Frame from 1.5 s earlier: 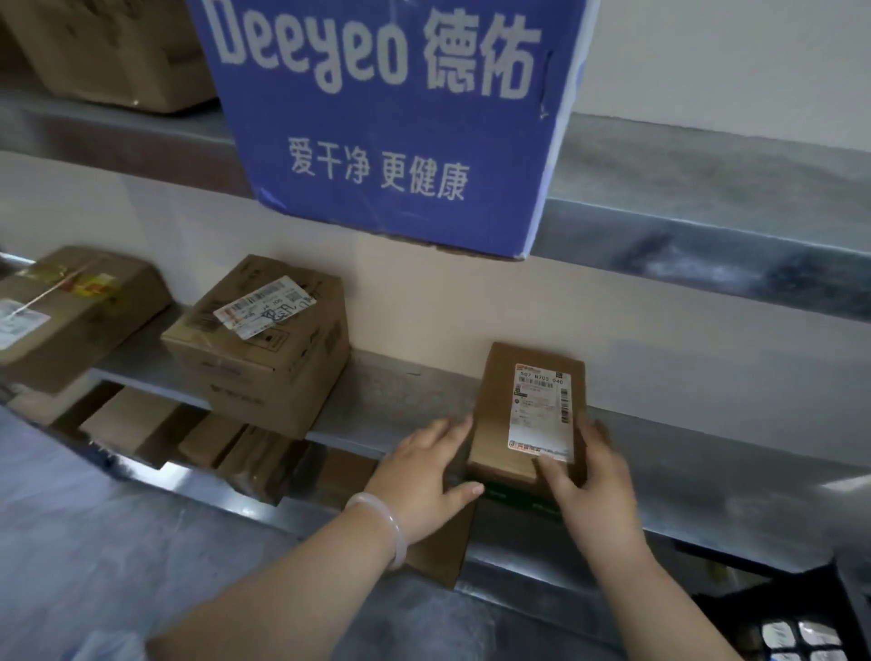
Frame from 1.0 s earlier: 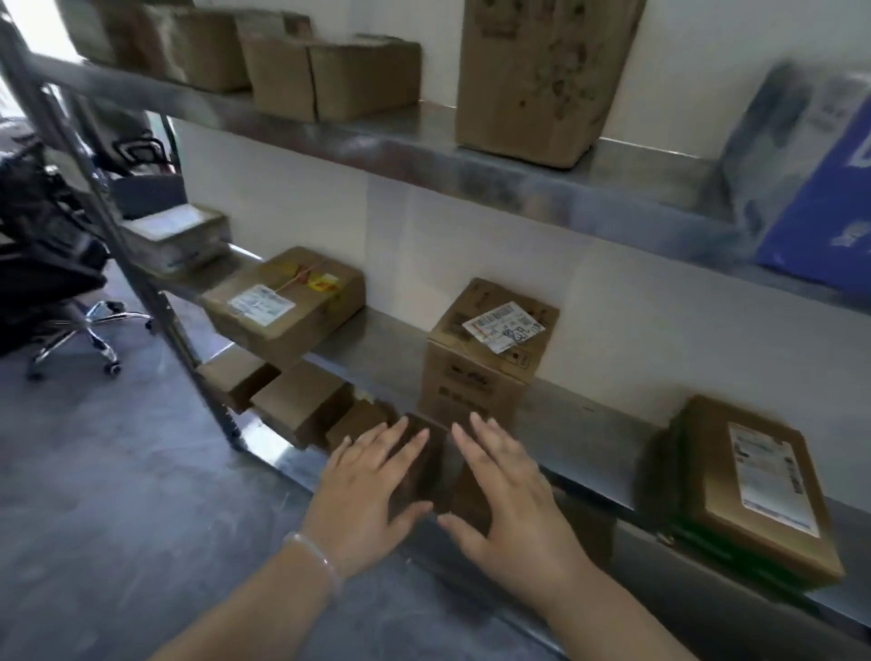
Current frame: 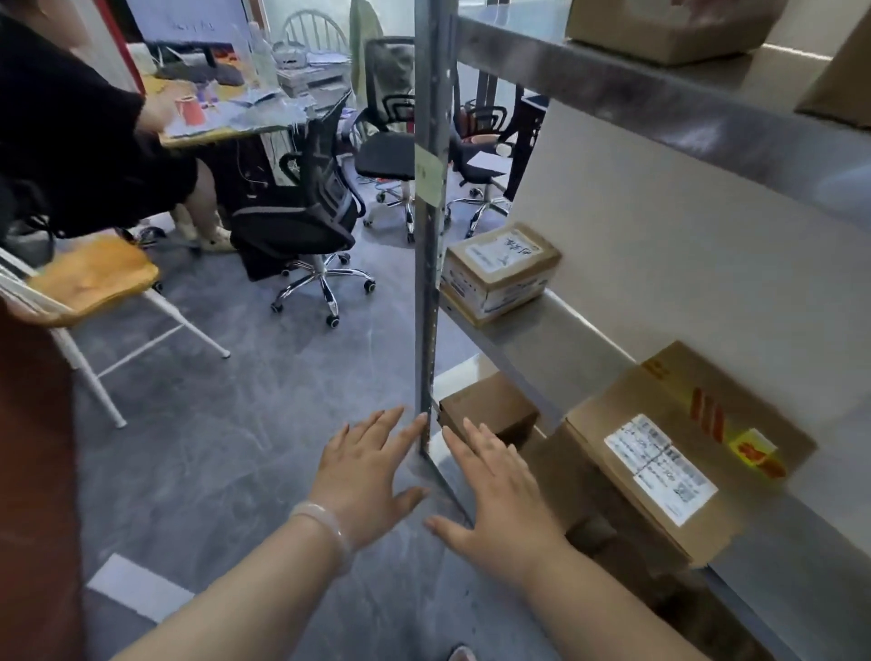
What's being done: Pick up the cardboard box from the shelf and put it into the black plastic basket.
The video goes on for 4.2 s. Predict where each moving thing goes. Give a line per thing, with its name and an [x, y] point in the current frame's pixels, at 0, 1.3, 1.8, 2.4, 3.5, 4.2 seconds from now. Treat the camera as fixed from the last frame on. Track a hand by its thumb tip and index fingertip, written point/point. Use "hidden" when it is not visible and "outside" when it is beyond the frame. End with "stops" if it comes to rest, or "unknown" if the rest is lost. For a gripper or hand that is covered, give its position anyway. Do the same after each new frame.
flat cardboard box with green note and barcode label: [487, 409] [487, 409] [481, 416] [476, 400] [460, 399] [469, 402]
left hand: [430, 477]/[421, 402] [448, 410]/[465, 384] [473, 406]/[487, 385] [468, 387]/[481, 371] [468, 386]/[476, 371] [456, 397]/[475, 373]
right hand: [423, 510]/[445, 418] [468, 426]/[505, 420] [496, 433]/[505, 435] [490, 414]/[501, 412] [472, 407]/[472, 393] [473, 412]/[499, 408]

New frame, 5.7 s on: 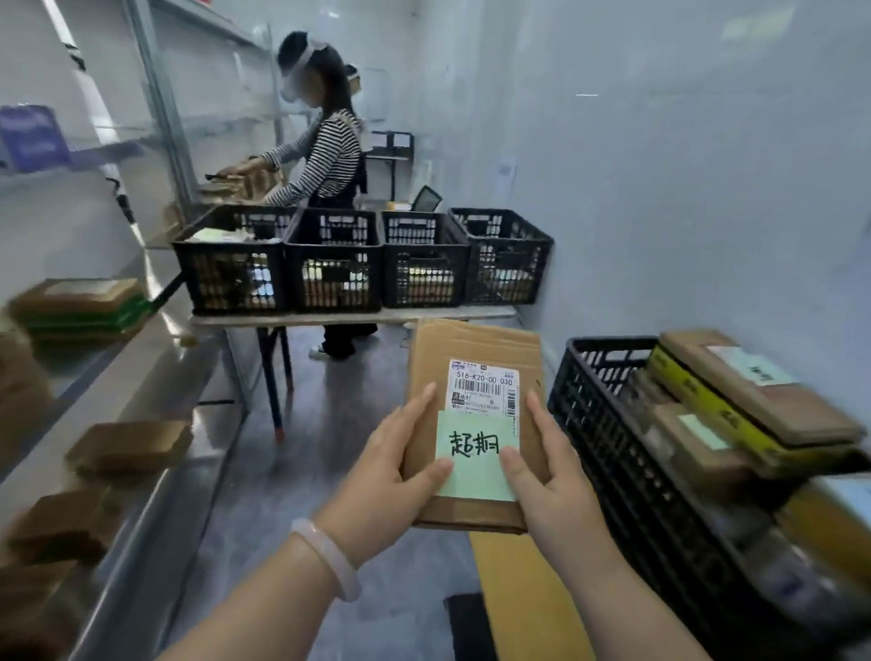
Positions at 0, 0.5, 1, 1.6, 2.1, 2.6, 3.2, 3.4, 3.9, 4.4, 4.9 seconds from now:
flat cardboard box with green note and barcode label: [476, 424] [725, 379] [823, 430] [811, 426] [778, 420] [799, 427] [810, 425] [810, 427] [758, 426] [744, 474] [748, 483]
left hand: [458, 457]/[438, 381] [678, 393]/[689, 329] [778, 428]/[809, 368] [760, 422]/[797, 368] [755, 395]/[803, 362] [746, 402]/[802, 353] [743, 393]/[773, 374] [740, 384]/[774, 371] [742, 365]/[757, 358] [727, 421]/[740, 398] [723, 428]/[749, 405]
right hand: [503, 447]/[527, 391] [743, 413]/[808, 371] [821, 475]/outside [811, 449]/outside [795, 433]/outside [845, 451]/outside [858, 442]/outside outside [803, 451]/[869, 455] [797, 501]/outside [795, 513]/outside

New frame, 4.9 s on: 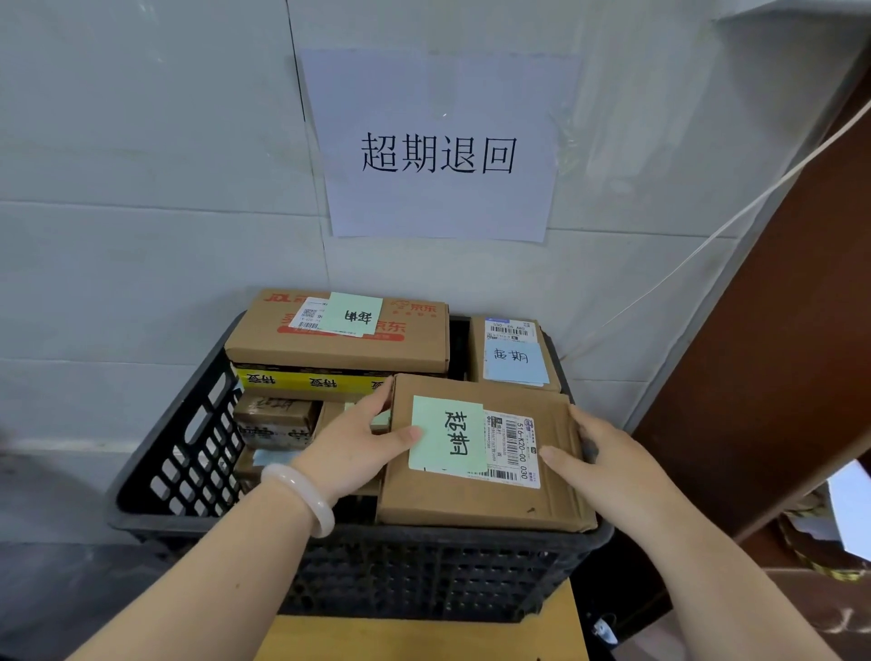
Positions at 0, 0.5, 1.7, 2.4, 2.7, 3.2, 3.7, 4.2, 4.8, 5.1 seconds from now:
left hand: [420, 422]/[400, 368] [436, 428]/[395, 350] unknown

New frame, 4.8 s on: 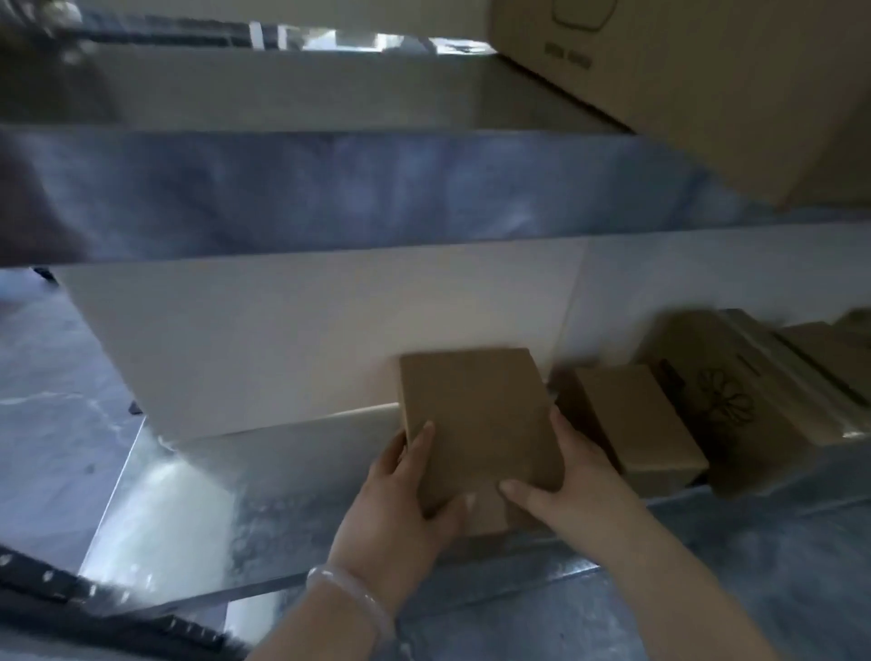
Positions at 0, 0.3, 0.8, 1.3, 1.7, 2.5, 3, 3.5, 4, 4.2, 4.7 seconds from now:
square cardboard box with white shipping label: [479, 433] [482, 441] [467, 431] [415, 426] [413, 425] [407, 437] [376, 448] stops
small cardboard box with green note: [630, 425] [630, 425] [630, 425] [630, 425] [630, 425] [630, 425] [616, 431] [606, 422] [612, 440] [617, 444] [662, 457]
left hand: [471, 495]/[429, 412] [463, 483]/[424, 410] [423, 470]/[387, 417] [367, 435]/[355, 389] [352, 450]/[325, 405] [370, 491]/[346, 429] [574, 484]/[556, 387] [650, 469]/[611, 410] [622, 462]/[593, 422] [640, 464]/[589, 411] [660, 472]/[614, 425]
right hand: [495, 483]/[524, 402] [503, 474]/[531, 405] [532, 441]/[529, 423] [415, 460]/[472, 392] [385, 496]/[398, 416] [447, 484]/[462, 429] [624, 424]/[670, 394] [616, 446]/[652, 405] [636, 447]/[665, 426] [667, 462]/[662, 433] [693, 491]/[762, 448]

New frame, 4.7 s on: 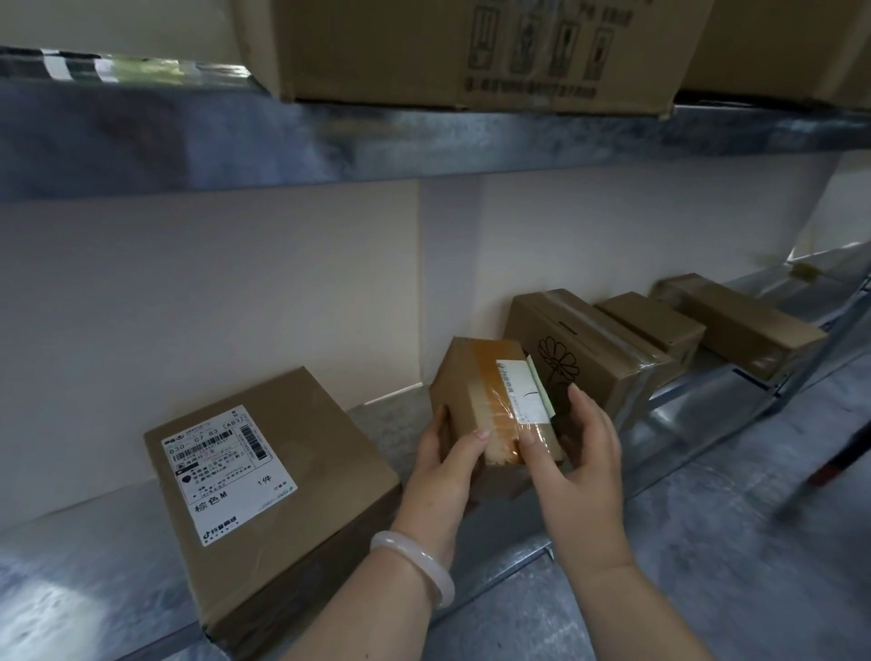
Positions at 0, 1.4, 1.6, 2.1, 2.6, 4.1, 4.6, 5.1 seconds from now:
small cardboard box with green note: [495, 413] outside hidden hidden hidden hidden hidden hidden
left hand: [490, 425]/[457, 397] outside unknown
right hand: [522, 435]/[567, 385] outside unknown

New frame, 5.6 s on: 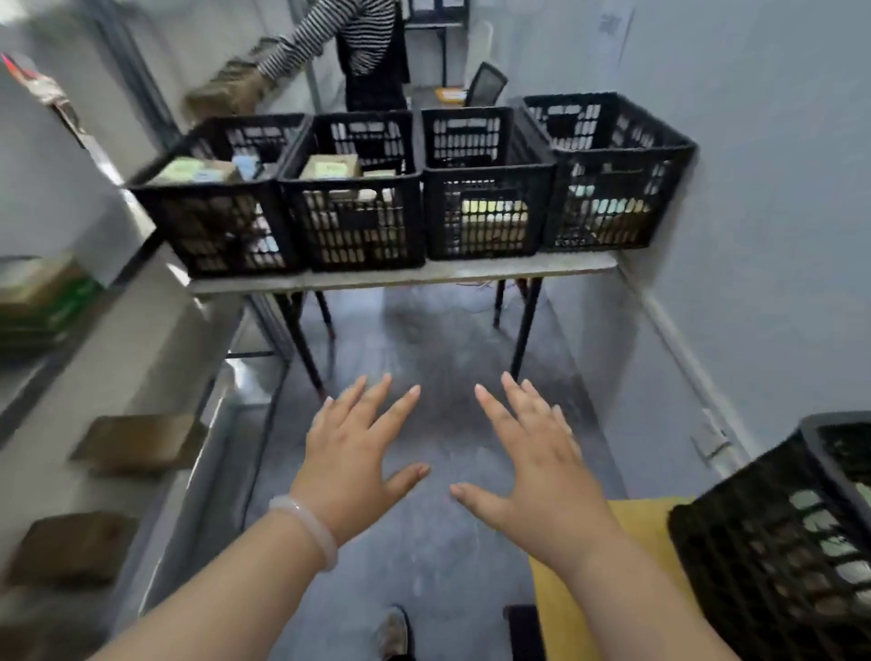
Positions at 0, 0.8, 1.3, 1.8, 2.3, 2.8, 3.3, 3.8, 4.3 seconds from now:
left hand: [428, 465]/[414, 395] outside outside outside outside outside outside outside outside
right hand: [448, 481]/[477, 379] outside outside [10, 645]/outside [26, 648]/[4, 638] outside [37, 645]/[0, 656] outside outside

